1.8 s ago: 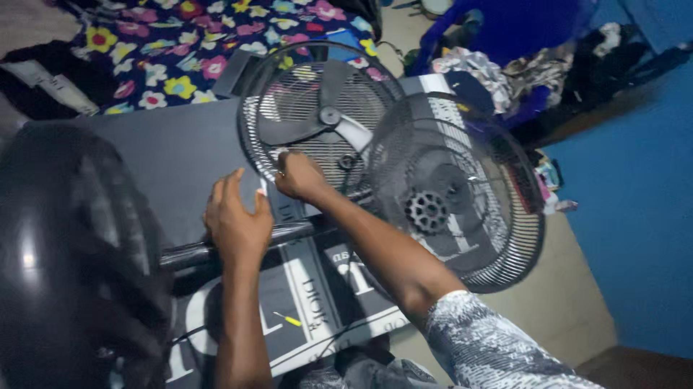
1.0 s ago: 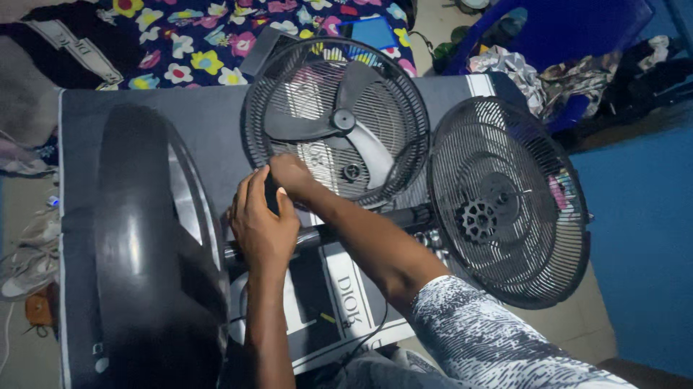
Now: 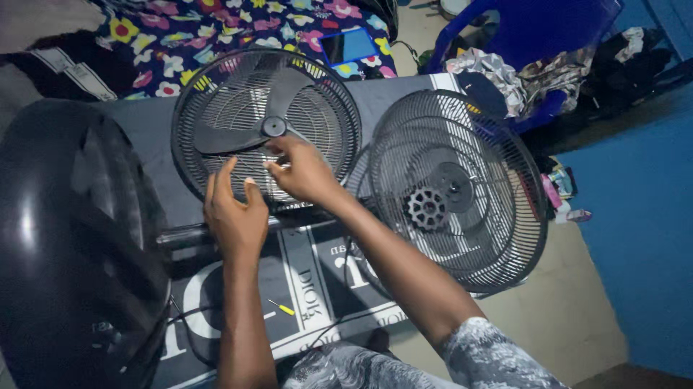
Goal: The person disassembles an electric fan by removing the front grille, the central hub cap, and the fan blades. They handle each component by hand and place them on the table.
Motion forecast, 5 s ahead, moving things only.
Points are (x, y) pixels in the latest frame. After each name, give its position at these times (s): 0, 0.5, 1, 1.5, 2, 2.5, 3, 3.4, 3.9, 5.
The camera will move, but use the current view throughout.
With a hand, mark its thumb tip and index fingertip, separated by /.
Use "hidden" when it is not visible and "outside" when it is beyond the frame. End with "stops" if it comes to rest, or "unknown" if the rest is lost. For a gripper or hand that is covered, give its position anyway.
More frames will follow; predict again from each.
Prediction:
black rear fan grille: (457, 190) (457, 190) (457, 190) (457, 190) (390, 177) (386, 177) (395, 178) (403, 179) (403, 180) (411, 187)
round perforated plastic lock nut: (426, 207) (426, 207) (382, 182) (391, 189) (446, 193) (449, 192) (444, 163) (427, 164) (420, 175) (411, 183)
left hand: (249, 181)/(233, 158) (356, 191)/(340, 165) (363, 198)/(349, 172) (372, 186)/(363, 158) (397, 195)/(374, 158) (398, 200)/(375, 163) (405, 204)/(373, 161) (399, 205)/(378, 160) stops
right hand: (267, 164)/(269, 144) (407, 178)/(408, 161) (375, 207)/(392, 161) (376, 211)/(393, 163) (428, 212)/(447, 175) (429, 210)/(449, 171) (424, 187)/(444, 138) (414, 186)/(426, 131) (410, 197)/(420, 146) (404, 202)/(409, 154)

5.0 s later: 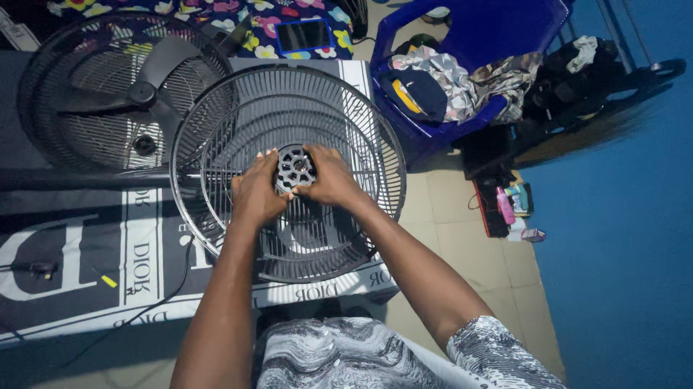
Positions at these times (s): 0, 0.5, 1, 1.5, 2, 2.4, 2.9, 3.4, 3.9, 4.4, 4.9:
black rear fan grille: (289, 173) (290, 163) stops
round perforated plastic lock nut: (296, 171) (300, 163) (301, 161) (301, 160) (302, 161) (300, 160) (300, 159) (301, 157) (303, 158) stops
right hand: (298, 191)/(308, 145) (300, 184)/(311, 141) (301, 181)/(312, 138) (299, 182)/(311, 140) (306, 181)/(315, 142) (288, 175)/(322, 149) (296, 178)/(311, 139) (291, 173)/(317, 137) (302, 167)/(334, 150) (318, 181)/(331, 177) (311, 182)/(324, 170)

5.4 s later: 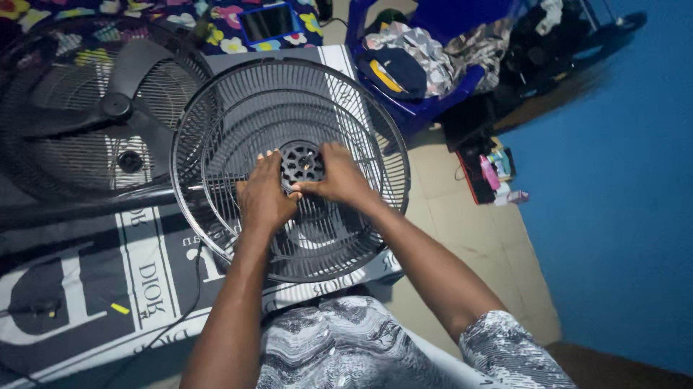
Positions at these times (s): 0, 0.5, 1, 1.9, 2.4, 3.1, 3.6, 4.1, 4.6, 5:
right hand: (297, 191)/(323, 155) (309, 193)/(299, 144) (313, 194)/(306, 134) (307, 195)/(319, 147) (302, 188)/(318, 150) (297, 193)/(314, 146) (307, 192)/(317, 153) (307, 198)/(314, 150) (311, 196)/(307, 143) (318, 189)/(313, 139)

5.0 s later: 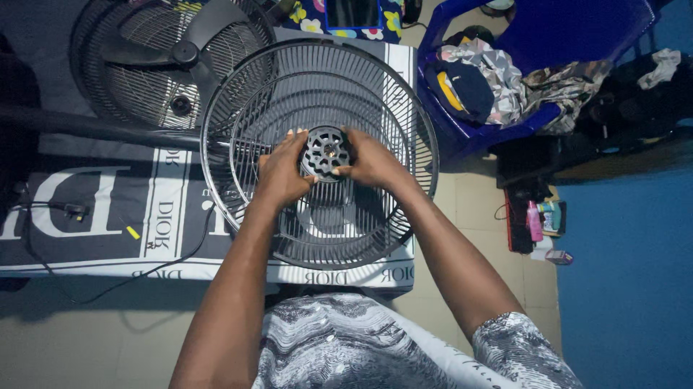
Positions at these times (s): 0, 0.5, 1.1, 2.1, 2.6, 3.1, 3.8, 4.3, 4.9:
left hand: (316, 181)/(303, 132) (316, 180)/(303, 132) (319, 177)/(303, 128) (315, 175)/(300, 125) (319, 171)/(306, 122) (325, 176)/(310, 125) (319, 175)/(305, 124) (319, 175)/(307, 124) (315, 180)/(288, 116)
right hand: (334, 174)/(342, 127) (323, 171)/(343, 128) (329, 178)/(339, 127) (330, 171)/(353, 126) (317, 161)/(352, 129) (327, 170)/(347, 123) (319, 166)/(352, 131) (328, 173)/(349, 130) (332, 169)/(345, 122)

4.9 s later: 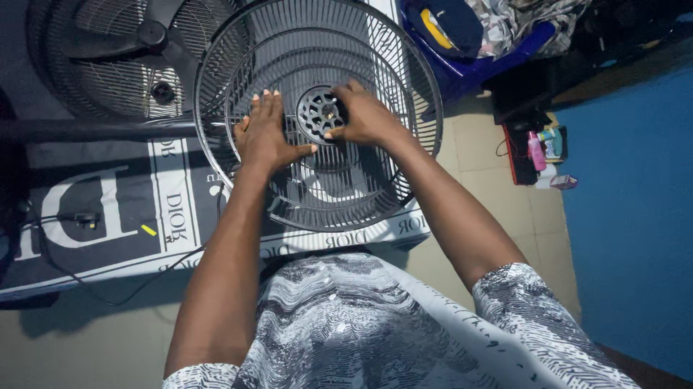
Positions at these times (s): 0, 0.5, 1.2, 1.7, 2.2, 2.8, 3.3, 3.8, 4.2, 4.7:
right hand: (329, 139)/(334, 88) (320, 139)/(337, 82) (326, 144)/(334, 88) (312, 135)/(351, 99) (315, 138)/(332, 91) (323, 147)/(322, 87) (303, 135)/(333, 95) (319, 150)/(317, 91) (310, 141)/(326, 97) (310, 143)/(330, 91)

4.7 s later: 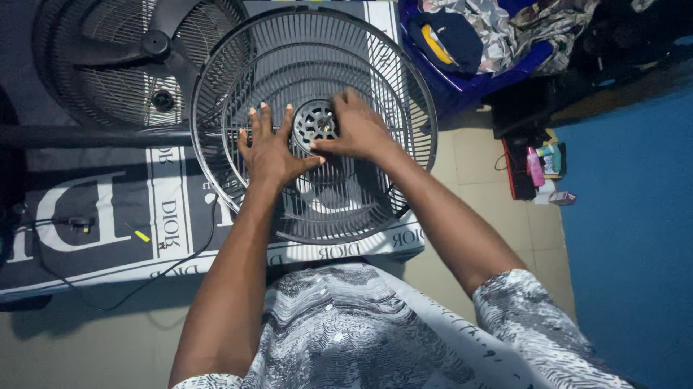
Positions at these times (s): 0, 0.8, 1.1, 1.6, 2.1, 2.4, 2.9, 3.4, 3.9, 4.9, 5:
right hand: (316, 149)/(335, 98) (307, 143)/(341, 110) (317, 152)/(325, 94) (318, 150)/(336, 111) (309, 149)/(340, 104) (329, 158)/(323, 101) (319, 153)/(327, 102) (304, 144)/(346, 106) (321, 153)/(331, 104) (320, 155)/(333, 101) (320, 154)/(329, 98)

